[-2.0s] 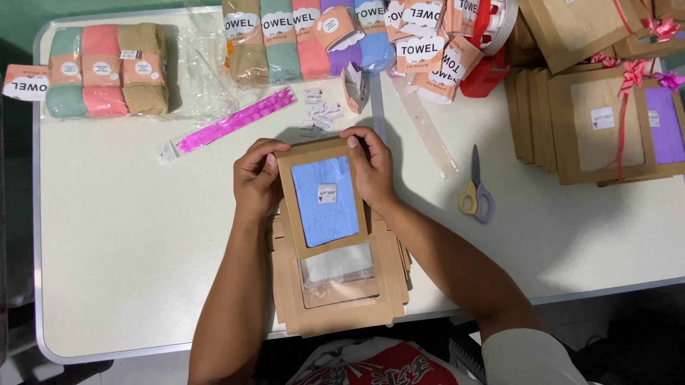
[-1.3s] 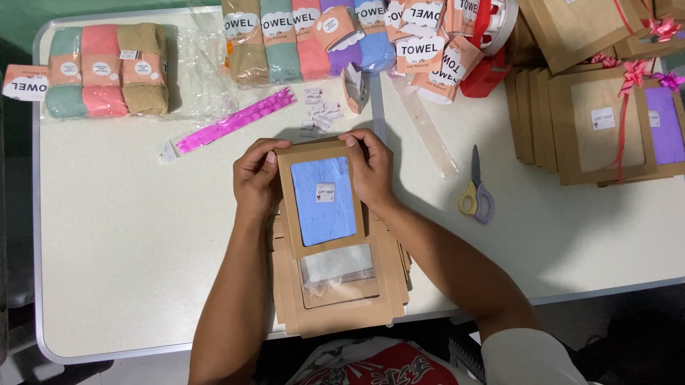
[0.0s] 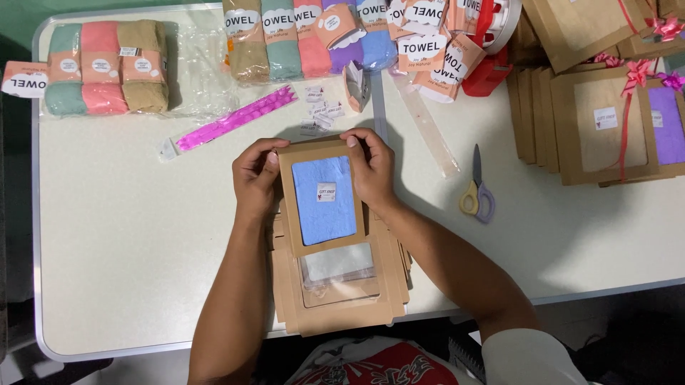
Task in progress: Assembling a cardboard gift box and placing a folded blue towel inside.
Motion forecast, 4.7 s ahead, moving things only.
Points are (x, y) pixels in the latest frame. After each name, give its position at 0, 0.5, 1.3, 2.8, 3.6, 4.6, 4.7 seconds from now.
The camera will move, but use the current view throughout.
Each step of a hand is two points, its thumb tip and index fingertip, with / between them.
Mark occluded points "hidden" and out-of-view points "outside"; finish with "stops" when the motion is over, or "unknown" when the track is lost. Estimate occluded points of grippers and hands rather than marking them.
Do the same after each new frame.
brown window gift box with blue towel: (322, 198) (322, 198) (319, 199) (320, 202) (317, 204) (301, 210) (299, 210)
right hand: (354, 135)/(343, 137) (352, 135)/(341, 134) (348, 139)/(338, 139) (345, 140)/(336, 142) (348, 139)/(333, 141) (350, 151)/(335, 147) (348, 153)/(334, 148)

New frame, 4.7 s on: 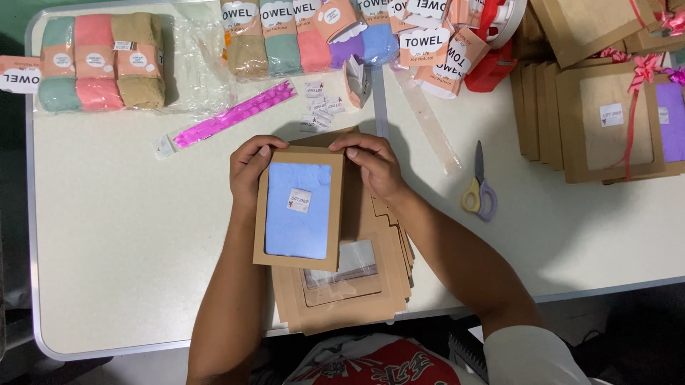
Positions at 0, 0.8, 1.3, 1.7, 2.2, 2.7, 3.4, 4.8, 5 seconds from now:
brown window gift box with blue towel: (299, 207) (287, 209) (290, 208) (294, 210) (295, 211) (299, 204) (307, 180) (292, 148) (293, 148)
left hand: (269, 147)/(286, 145) (261, 143)/(279, 143) (263, 145)/(281, 143) (264, 146)/(281, 145) (266, 149)/(280, 149) (266, 146)/(277, 147) (244, 144)/(266, 113) (233, 124)/(253, 110) (232, 127)/(252, 115)
right hand: (349, 150)/(334, 145) (339, 155)/(327, 149) (340, 153)/(326, 146) (342, 158)/(329, 150) (341, 158)/(327, 151) (342, 152)/(326, 139) (347, 145)/(338, 118) (352, 131)/(345, 131) (353, 128)/(347, 129)

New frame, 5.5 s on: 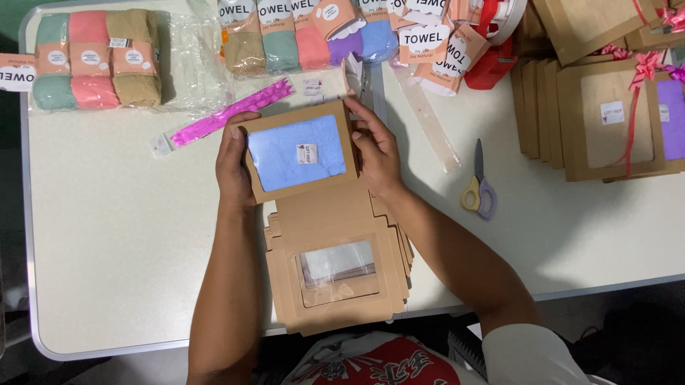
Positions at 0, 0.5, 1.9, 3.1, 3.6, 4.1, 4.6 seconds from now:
right hand: (355, 136)/(349, 102) (356, 125)/(352, 98) (349, 133)/(358, 107) (352, 128)/(356, 114) (358, 129)/(358, 116) (356, 129)/(353, 105) (344, 135)/(354, 104)

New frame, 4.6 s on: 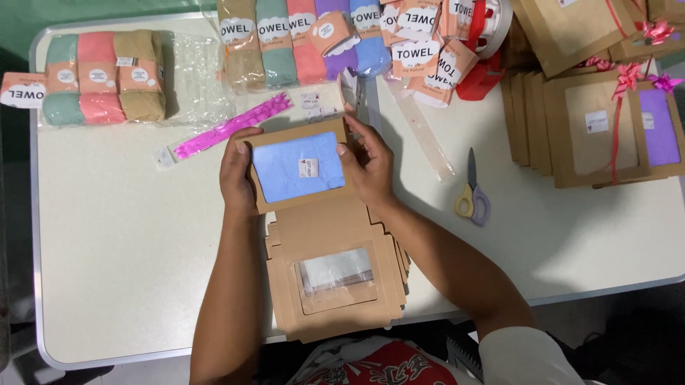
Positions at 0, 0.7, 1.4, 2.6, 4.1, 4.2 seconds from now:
right hand: (341, 146)/(350, 117) (341, 147)/(353, 118) (344, 152)/(358, 123) (358, 137)/(352, 118) (354, 141)/(358, 121) (353, 143)/(359, 121)

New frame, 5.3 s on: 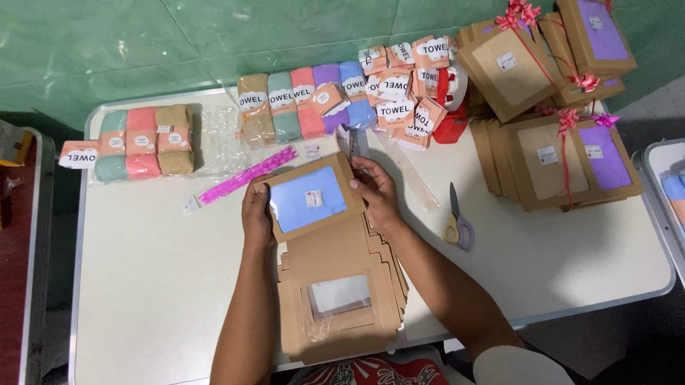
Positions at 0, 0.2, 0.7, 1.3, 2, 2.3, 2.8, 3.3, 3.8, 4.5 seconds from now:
brown window gift box with blue towel: (307, 198) (307, 200) (308, 203) (317, 194) (282, 163) (282, 166) (289, 162) stops
left hand: (265, 187)/(275, 175) (265, 186)/(275, 173) (261, 187)/(278, 173) (283, 217)/(282, 182) (275, 185)/(289, 158) (270, 182)/(284, 157) (275, 180)/(290, 158) stops
right hand: (350, 183)/(356, 159) (349, 181)/(356, 159) (348, 184)/(353, 161) (353, 178)/(361, 158) (341, 168)/(340, 149) (330, 179)/(328, 164) (330, 186)/(325, 176) (333, 181)/(321, 178) (328, 195)/(321, 185) (328, 190)/(318, 192)

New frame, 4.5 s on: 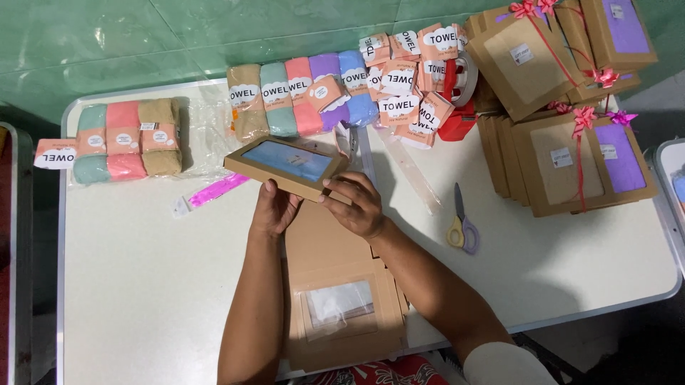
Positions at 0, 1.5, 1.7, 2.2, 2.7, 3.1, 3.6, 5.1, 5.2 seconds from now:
left hand: (270, 180)/(290, 155) (251, 174)/(276, 150) (251, 172)/(279, 152) (250, 172)/(282, 152) (255, 173)/(284, 152) (257, 173)/(285, 151) (252, 172)/(281, 151) (246, 171)/(279, 152) (246, 172)/(278, 153)
right hand: (327, 197)/(316, 201) (328, 177)/(330, 177) (329, 179)/(330, 177) (330, 178)/(331, 180) (325, 181)/(332, 177) (327, 178)/(332, 176) (324, 181)/(325, 175) (330, 177)/(328, 172) (332, 177)/(328, 172)

